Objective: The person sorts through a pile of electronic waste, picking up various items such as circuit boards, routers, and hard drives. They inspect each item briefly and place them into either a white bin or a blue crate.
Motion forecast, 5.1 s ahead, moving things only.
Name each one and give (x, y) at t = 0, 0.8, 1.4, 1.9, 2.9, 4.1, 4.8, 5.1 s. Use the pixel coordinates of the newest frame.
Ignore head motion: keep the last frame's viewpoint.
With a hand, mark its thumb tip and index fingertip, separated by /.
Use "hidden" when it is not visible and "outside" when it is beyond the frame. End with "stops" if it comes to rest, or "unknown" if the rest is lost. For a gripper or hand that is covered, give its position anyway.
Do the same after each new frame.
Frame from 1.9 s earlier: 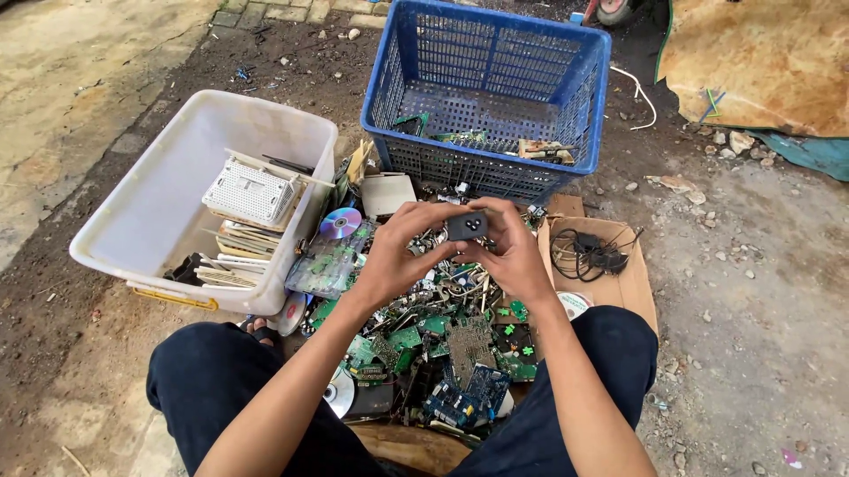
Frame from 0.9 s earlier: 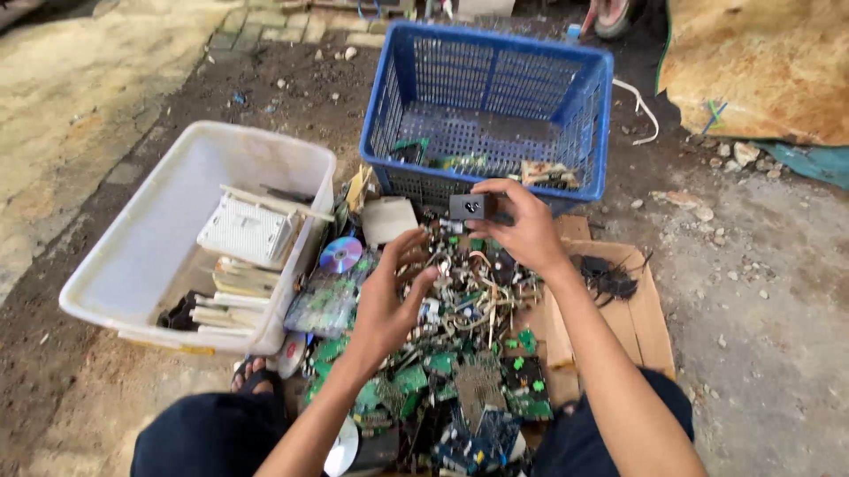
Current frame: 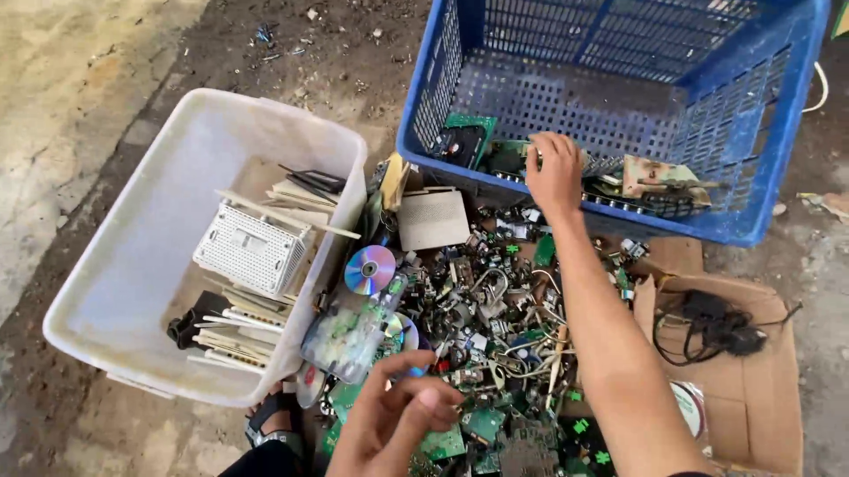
beige router with antennas: (432, 220) (432, 220) (458, 232) (522, 315) outside outside outside outside
left hand: (435, 395)/(437, 364) (391, 409)/(389, 396) (403, 396)/(402, 388) (424, 397)/(415, 367) outside/(559, 452) outside/(545, 470) outside/(600, 460) outside/(571, 434)
right hand: (531, 148)/(530, 136) (435, 247)/(430, 249) (460, 240)/(462, 245) (504, 340)/(520, 342) outside/(719, 440) outside outside outside

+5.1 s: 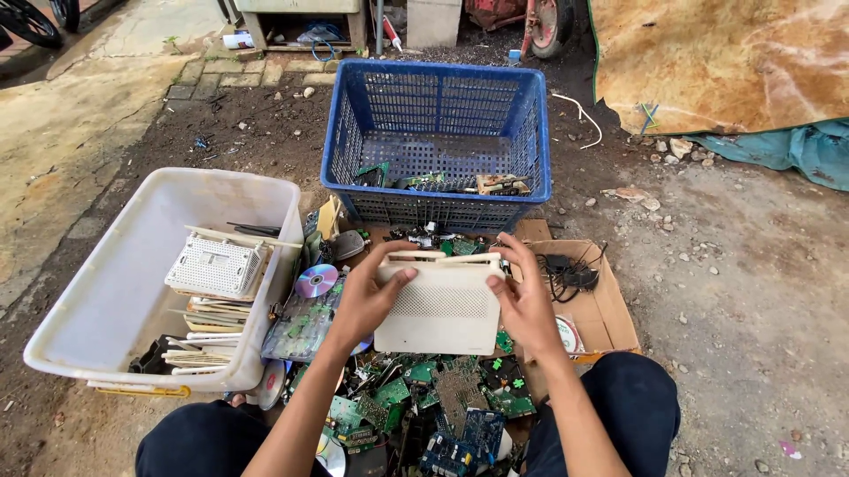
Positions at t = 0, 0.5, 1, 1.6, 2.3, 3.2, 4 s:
beige router with antennas: (440, 305) (450, 289) (452, 267) (419, 279) (303, 285) (177, 337) (192, 332)
left hand: (415, 276)/(416, 247) (394, 252)/(407, 253) (369, 257)/(407, 243) (386, 291)/(377, 268) (259, 328)/(288, 307) (289, 337)/(279, 326) (319, 354)/(289, 329)
right hand: (490, 280)/(502, 235) (498, 297)/(487, 265) (488, 281)/(498, 274) (461, 292)/(472, 272) (383, 291)/(373, 274) (199, 352)/(230, 326) (271, 359)/(267, 340)

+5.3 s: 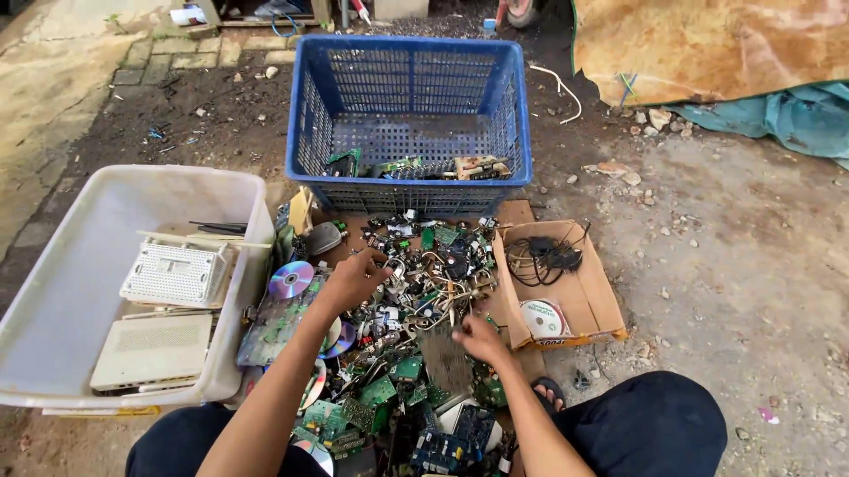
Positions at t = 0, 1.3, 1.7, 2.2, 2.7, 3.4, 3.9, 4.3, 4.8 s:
large brownish circuit board: (447, 358) (439, 249) (436, 235) (443, 256) (436, 255) (429, 251) (422, 243) (430, 179) (408, 141)
left hand: (390, 270)/(385, 261) (380, 242)/(391, 232) (361, 230)/(365, 198) (373, 253)/(373, 223) (378, 247)/(378, 218) (379, 247)/(381, 220) (378, 243)/(370, 221) (378, 257)/(370, 246) (360, 257)/(364, 251)
right hand: (451, 338)/(461, 337) (488, 261)/(491, 261) (489, 246)/(483, 242) (514, 246)/(514, 241) (482, 262)/(487, 227) (487, 257)/(494, 226) (479, 246)/(478, 231) (471, 193)/(473, 180) (441, 144)/(444, 139)

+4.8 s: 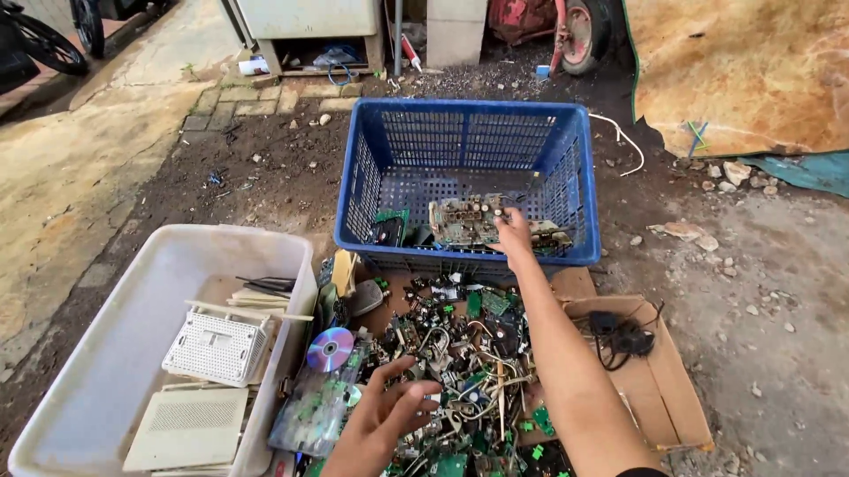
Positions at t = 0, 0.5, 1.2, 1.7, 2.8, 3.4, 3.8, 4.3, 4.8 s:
large brownish circuit board: (466, 221) (460, 238) stops
hard drive with white label: hidden hidden hidden hidden (478, 440) (481, 443) (473, 378) (488, 381) (505, 376)
left hand: (413, 382)/(415, 362) (408, 371)/(406, 349) (372, 353)/(371, 336) (365, 363)/(365, 350) (360, 366)/(360, 354) (374, 357)/(374, 341) (402, 368)/(390, 340) (423, 388)/(442, 379) (443, 391)/(433, 353)
right hand: (498, 218)/(501, 210) (497, 251)/(499, 263) (465, 443)/(464, 435) outside/(465, 470) (467, 452)/(471, 464) (494, 426)/(504, 429) (542, 384)/(538, 379) (559, 417)/(543, 373) (561, 423)/(557, 365)

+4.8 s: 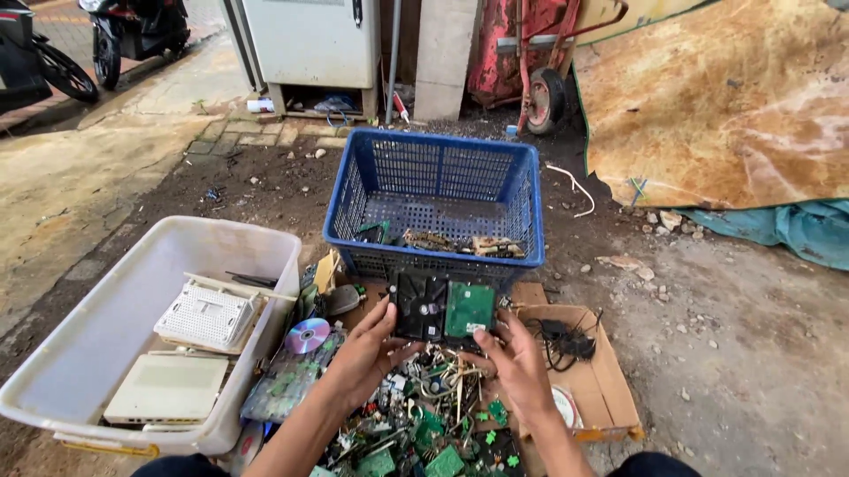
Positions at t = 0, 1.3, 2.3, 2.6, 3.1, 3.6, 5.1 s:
hard drive with white label: (444, 307) (450, 314) (453, 325) (448, 329) (449, 316) (454, 282) (382, 230)
left hand: (396, 311)/(392, 298) (394, 286)/(425, 281) (409, 282)/(434, 291) (409, 282)/(431, 293) (410, 287)/(429, 288) (368, 308)/(379, 305) unknown
right hand: (480, 334)/(485, 306) (496, 354)/(490, 325) (478, 340)/(477, 318) (474, 338)/(470, 322) (472, 328)/(471, 313) (472, 298)/(472, 284) (403, 224)/(410, 240)

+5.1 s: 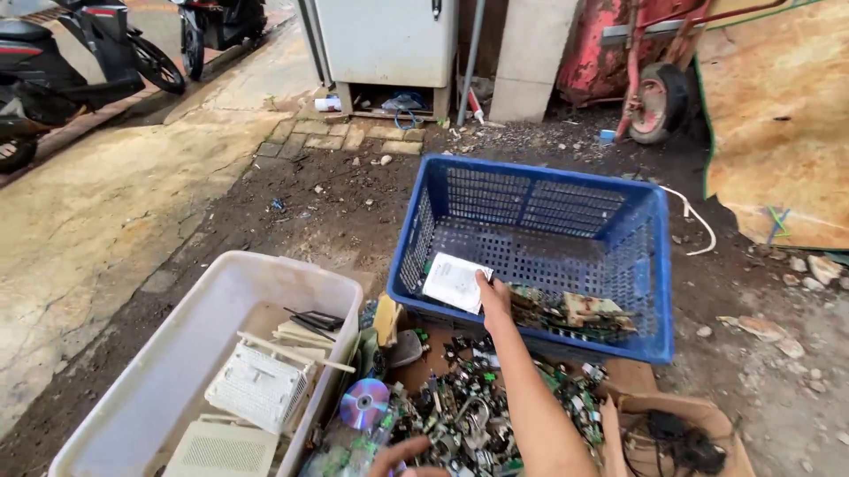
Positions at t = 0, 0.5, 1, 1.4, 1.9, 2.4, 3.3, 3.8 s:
hard drive with white label: (456, 282) (432, 290) stops
right hand: (479, 270)/(487, 288) (452, 296)/(465, 289) (465, 324)/(461, 315) outside outside outside outside/(525, 465) outside

